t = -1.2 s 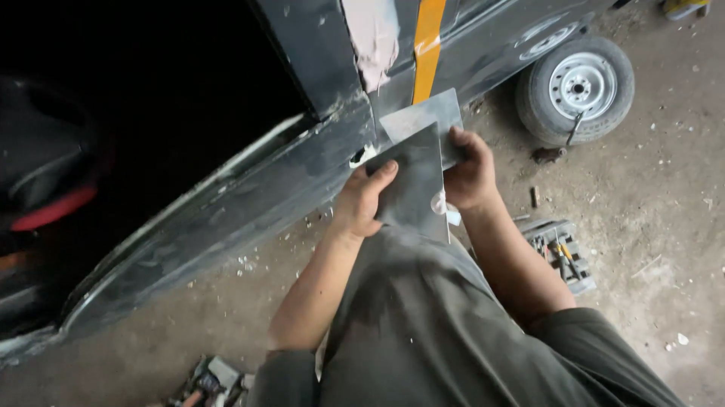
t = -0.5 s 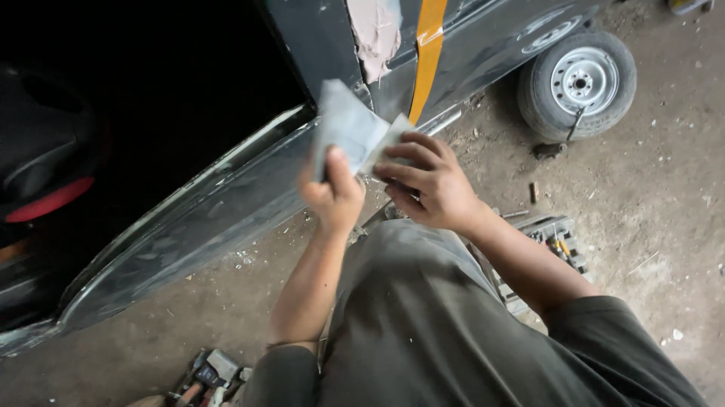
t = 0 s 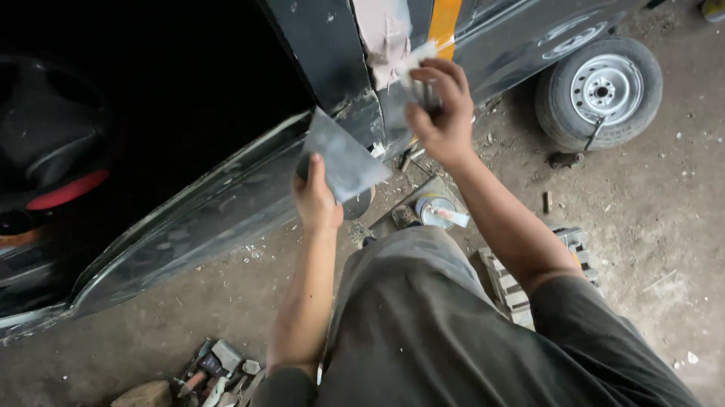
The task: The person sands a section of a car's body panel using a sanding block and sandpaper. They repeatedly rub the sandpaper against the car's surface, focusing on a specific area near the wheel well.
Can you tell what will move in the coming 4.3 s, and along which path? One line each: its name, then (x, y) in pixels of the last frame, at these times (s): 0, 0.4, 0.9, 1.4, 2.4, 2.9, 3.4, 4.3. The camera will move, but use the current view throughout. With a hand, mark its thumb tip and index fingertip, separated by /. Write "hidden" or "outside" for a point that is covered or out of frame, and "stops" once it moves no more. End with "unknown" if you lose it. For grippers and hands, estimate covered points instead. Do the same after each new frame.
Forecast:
large triangular metal putty scraper: (342, 158) (334, 170) (334, 167) (334, 167) (340, 163) (339, 165) (339, 165) (356, 143)
rectangular metal filler spreader: (420, 74) (377, 43) (383, 52) (389, 70) (393, 88) (392, 94) (398, 98) (393, 137)
left hand: (315, 157)/(315, 151) (309, 168)/(312, 162) (310, 167)/(310, 167) (310, 167)/(312, 165) (317, 163)/(318, 161) (316, 164)/(318, 162) (315, 164)/(318, 163) (340, 147)/(343, 146)
right hand: (421, 106)/(419, 81) (369, 81)/(365, 47) (368, 88)/(367, 58) (375, 100)/(374, 73) (381, 115)/(380, 89) (380, 123)/(378, 97) (385, 126)/(384, 102) (403, 164)/(393, 138)

